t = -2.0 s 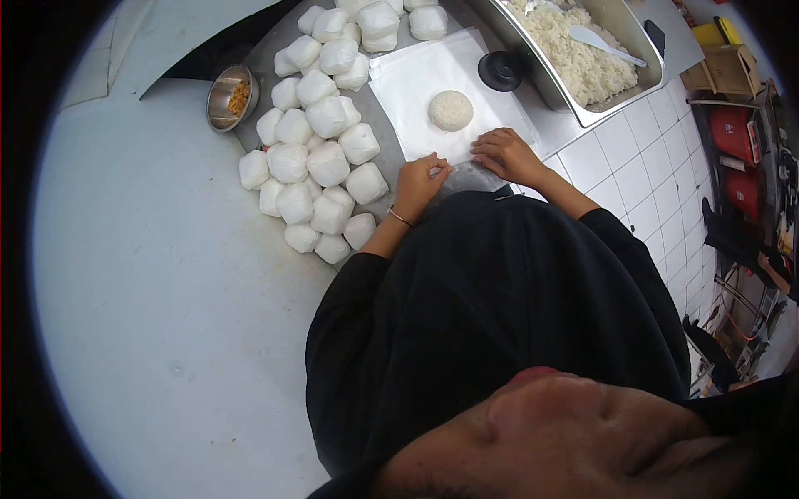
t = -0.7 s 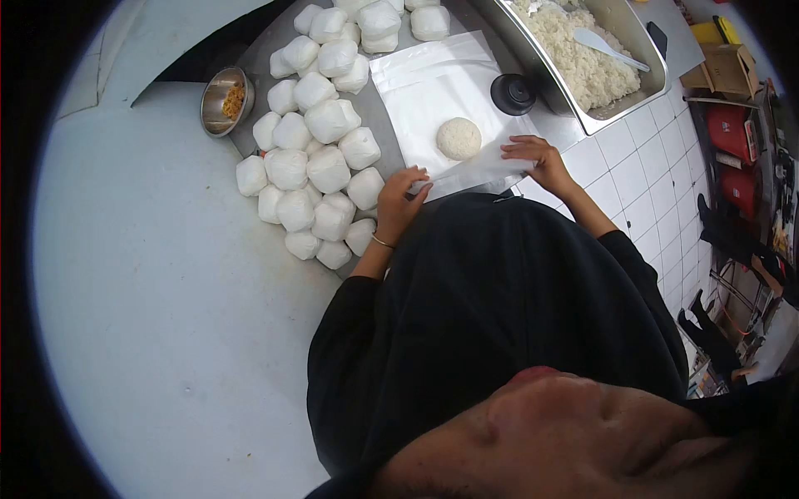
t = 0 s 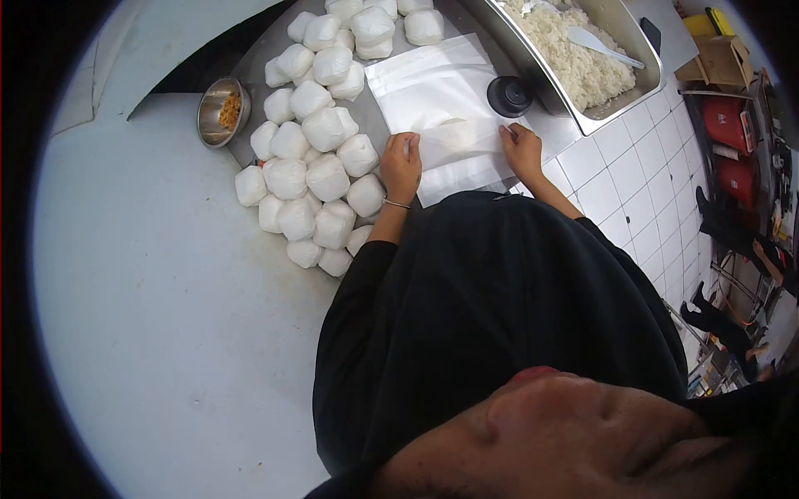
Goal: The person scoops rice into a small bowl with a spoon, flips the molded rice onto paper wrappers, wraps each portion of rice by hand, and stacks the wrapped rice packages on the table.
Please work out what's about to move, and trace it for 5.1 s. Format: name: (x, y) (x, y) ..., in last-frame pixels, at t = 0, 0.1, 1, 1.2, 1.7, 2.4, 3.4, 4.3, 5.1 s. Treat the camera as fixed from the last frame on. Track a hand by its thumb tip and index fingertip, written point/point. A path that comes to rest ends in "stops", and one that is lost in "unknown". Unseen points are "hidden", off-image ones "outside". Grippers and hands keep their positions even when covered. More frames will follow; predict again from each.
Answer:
white paper wrapper: (452, 127) (450, 126) (444, 122) (446, 128) (441, 138) (452, 150) (460, 146) stops
left hand: (418, 137)/(412, 139) (415, 133)/(405, 133) (456, 165)/(462, 133) (456, 166)/(460, 133) (459, 171)/(466, 145) (474, 184)/(473, 157) (443, 179)/(434, 151) (436, 144)/(423, 129) (428, 161)/(434, 157)
right hand: (503, 129)/(509, 134) (507, 126)/(512, 123) (444, 95)/(439, 83) (453, 123)/(441, 112) (468, 127)/(463, 119) (485, 159)/(463, 144) (490, 170)/(486, 142) (482, 136)/(487, 121) (495, 158)/(485, 145)

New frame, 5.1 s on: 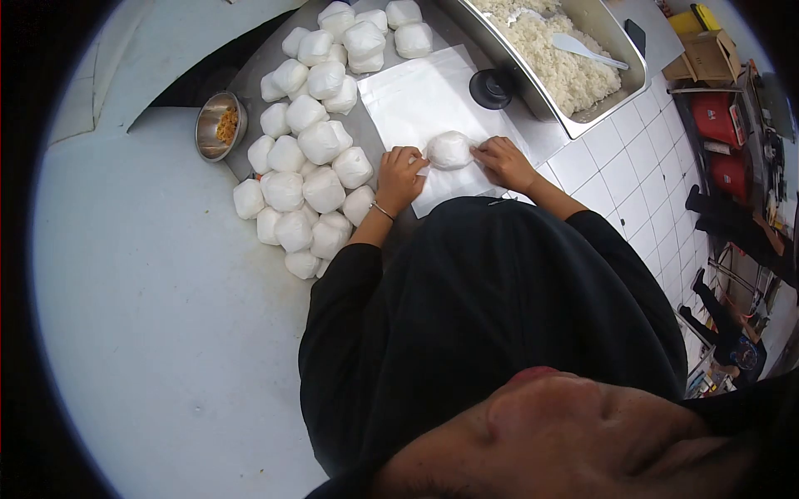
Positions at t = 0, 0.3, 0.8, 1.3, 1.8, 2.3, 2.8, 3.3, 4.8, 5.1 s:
white paper wrapper: (448, 150) (448, 149) (454, 150) (463, 142) (438, 162) (329, 133) (276, 120) (298, 66) stops
small black bowl: (492, 89) (492, 89) (492, 89) (492, 89) (492, 89) (492, 89) (492, 89) (500, 86) (539, 44) (536, 44)
white plastic rice spoon: (582, 49) (582, 49) (582, 49) (582, 49) (582, 49) (582, 49) (582, 49) (580, 51) (559, 100) (579, 84)
left hand: (421, 171)/(426, 166) (427, 163)/(417, 163) (435, 155)/(423, 153) (450, 157)/(454, 151) (428, 148)/(449, 143) (303, 134)/(313, 133) (258, 114)/(253, 122) (507, 99)/(504, 65) (566, 45)/(535, 18) (561, 46)/(531, 18)
right hand: (486, 165)/(475, 153) (472, 149)/(477, 141) (468, 137)/(479, 142) (483, 129)/(480, 119) (450, 153)/(462, 149) (426, 155)/(434, 159) (481, 147)/(485, 149) (618, 64)/(607, 49) (582, 119)/(578, 118) (609, 77)/(613, 89)

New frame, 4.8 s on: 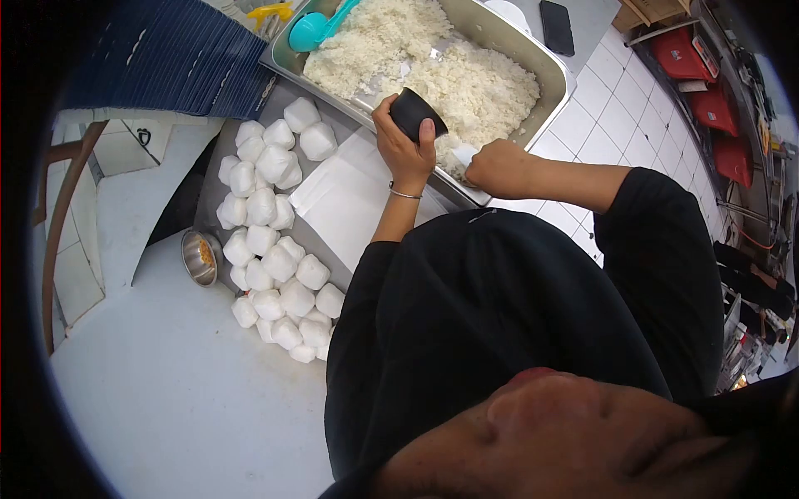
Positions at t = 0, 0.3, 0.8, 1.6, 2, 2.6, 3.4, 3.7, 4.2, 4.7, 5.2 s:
small black bowl: (417, 116) (414, 117) (414, 117) (412, 114) (402, 121) (442, 123) (430, 122) (446, 135) (426, 121) (440, 139) (415, 122)
white plastic rice spoon: (467, 156) (480, 134) (490, 109) (474, 129) (473, 134) (471, 134) (465, 136) (468, 152) (477, 116) (462, 160) (483, 120)
molded rice mound: hidden hidden hidden hidden hidden hidden (436, 110) (458, 127) (431, 115) (451, 129) (417, 116)
left hand: (432, 118)/(394, 97) (429, 121)/(391, 98) (429, 120)/(392, 98) (421, 111)/(388, 93) (399, 116)/(379, 98) (421, 100)/(436, 120) (407, 87)/(448, 106) (447, 105)/(452, 116) (394, 104)/(405, 92) (438, 123)/(441, 105) (384, 108)/(407, 93)
right hand: (488, 180)/(487, 177) (505, 120)/(516, 129) (498, 104)/(505, 98) (486, 127)/(491, 121) (480, 137)/(483, 130) (481, 123)/(495, 125) (515, 154)/(494, 147) (513, 160)/(498, 161) (519, 133)/(500, 129) (510, 166)/(498, 178) (511, 124)/(502, 124)

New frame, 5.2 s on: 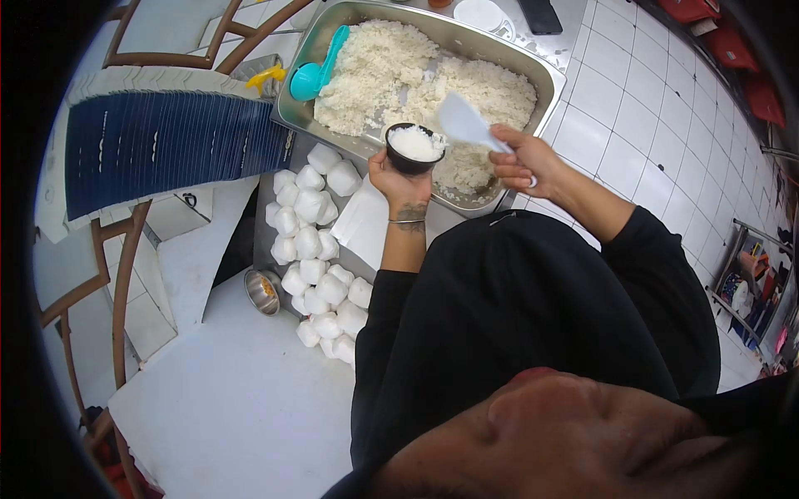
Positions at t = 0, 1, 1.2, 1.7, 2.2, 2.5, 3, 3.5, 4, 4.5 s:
white paper wrapper: (368, 227) (368, 227) (368, 227) (368, 227) (368, 227) (368, 227) (389, 243) stops
small black bowl: (415, 148) (439, 159) (437, 160) (437, 169) (410, 239) (411, 237) (396, 174) stops
white plastic rice spoon: (477, 130) (459, 156) (451, 152) (477, 111) stops
molded rice mound: (416, 142) (437, 153) (437, 152) (429, 178) (418, 212) (412, 229) (405, 251) stops
left hand: (378, 146)/(397, 126) (401, 137)/(447, 145) (399, 143)/(444, 145) (374, 198)/(390, 172) (380, 297)/(379, 293) (430, 304)/(421, 295) (403, 299)/(402, 297) (402, 294)/(399, 291) (411, 294)/(407, 289) (411, 292)/(406, 287)
right hand: (496, 131)/(487, 134) (486, 171)/(462, 158) (476, 152)/(466, 155) (429, 160)/(424, 179) (411, 269)/(384, 260) (408, 272)/(384, 255) (414, 267)/(401, 252) (439, 257)/(441, 254) (446, 258)/(443, 258) (429, 276)/(427, 272)

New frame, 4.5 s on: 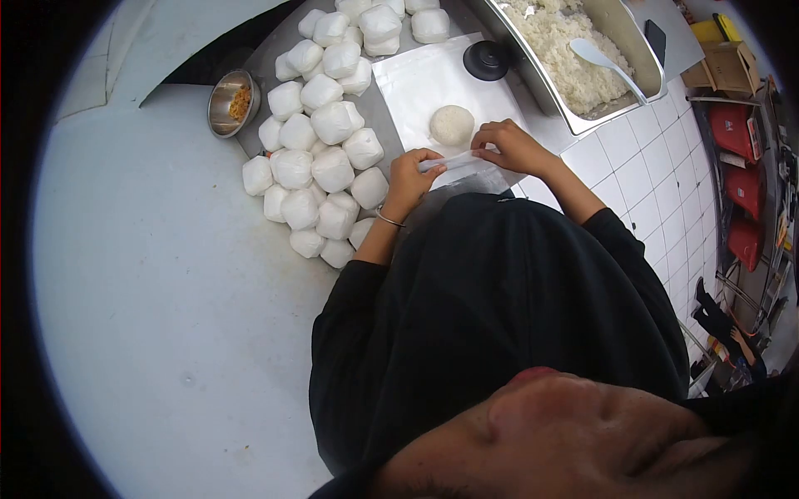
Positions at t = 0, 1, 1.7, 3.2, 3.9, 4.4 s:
left hand: (444, 166)/(439, 159) (454, 168)/(446, 160) (425, 189)/(434, 176) (449, 160)/(455, 138) (408, 160)/(417, 167) (405, 126)/(393, 127)
right hand: (481, 156)/(480, 152) (469, 162)/(470, 157) (527, 161)/(513, 150) (479, 95)/(481, 76) (448, 132)/(456, 88) (445, 111)/(450, 76)

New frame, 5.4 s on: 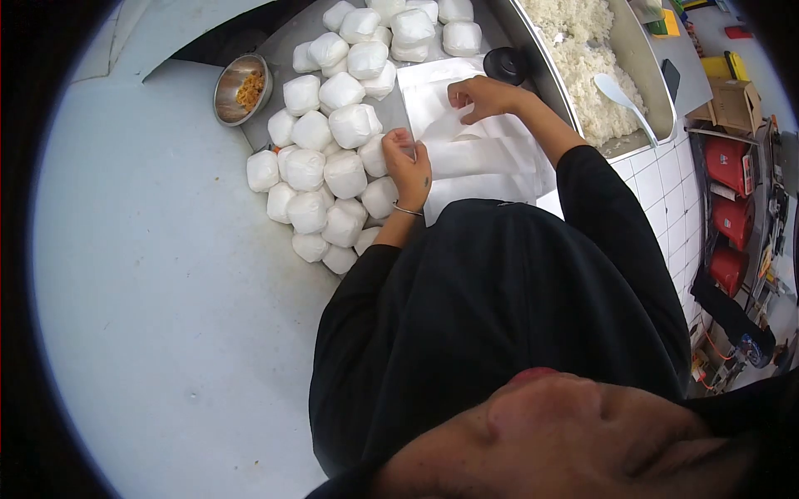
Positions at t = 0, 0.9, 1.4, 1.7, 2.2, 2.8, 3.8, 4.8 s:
white paper wrapper: (472, 140) (468, 158) (472, 162) (473, 162) (471, 156) (471, 151) (470, 154) (487, 154)
left hand: (418, 140)/(403, 131) (466, 177)/(473, 160) (461, 176)/(466, 167) (464, 169)/(473, 150) (445, 173)/(449, 156) (441, 159)/(440, 156) (438, 166)/(443, 166) (458, 165)/(447, 163)
right hand: (467, 122)/(460, 109) (478, 150)/(469, 140) (481, 180)/(472, 153) (485, 185)/(474, 156) (495, 180)/(492, 156) (502, 164)/(501, 159) (501, 173)/(493, 166) (509, 144)/(519, 149)

